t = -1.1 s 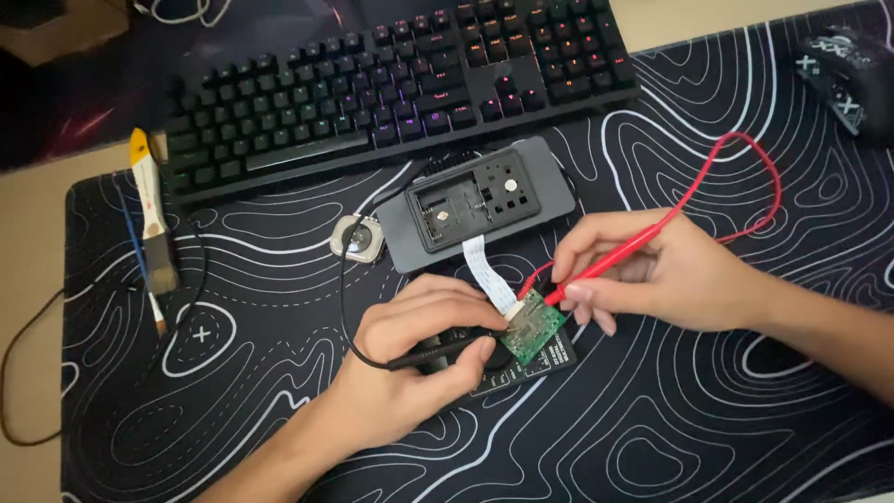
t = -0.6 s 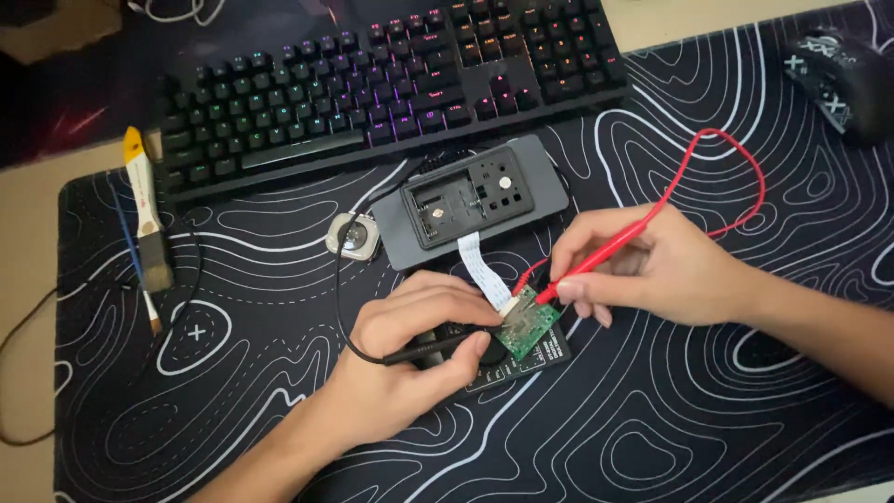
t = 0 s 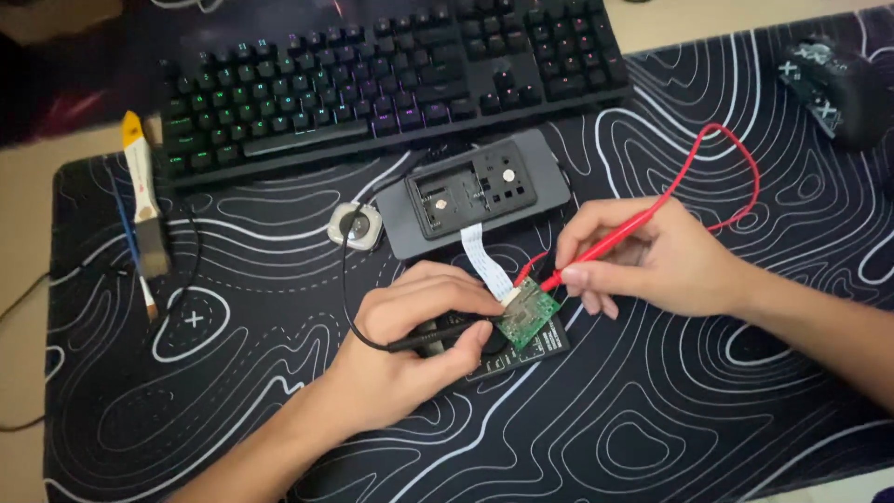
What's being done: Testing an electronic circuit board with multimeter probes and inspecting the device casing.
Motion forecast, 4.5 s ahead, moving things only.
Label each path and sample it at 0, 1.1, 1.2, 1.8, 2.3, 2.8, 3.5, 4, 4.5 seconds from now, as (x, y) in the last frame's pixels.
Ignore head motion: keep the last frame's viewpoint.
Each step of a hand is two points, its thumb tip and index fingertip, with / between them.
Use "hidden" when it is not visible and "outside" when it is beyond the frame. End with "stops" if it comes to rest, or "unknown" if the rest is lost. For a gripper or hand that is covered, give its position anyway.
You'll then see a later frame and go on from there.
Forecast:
red multimeter probe: (601, 247) (590, 261) (590, 262) (590, 261) (586, 268) (587, 268) (585, 264) stops
right hand: (565, 282)/(560, 275) (557, 296)/(545, 282) (556, 296)/(544, 284) (557, 298)/(545, 280) (553, 299)/(542, 283) (549, 302)/(536, 288) stops

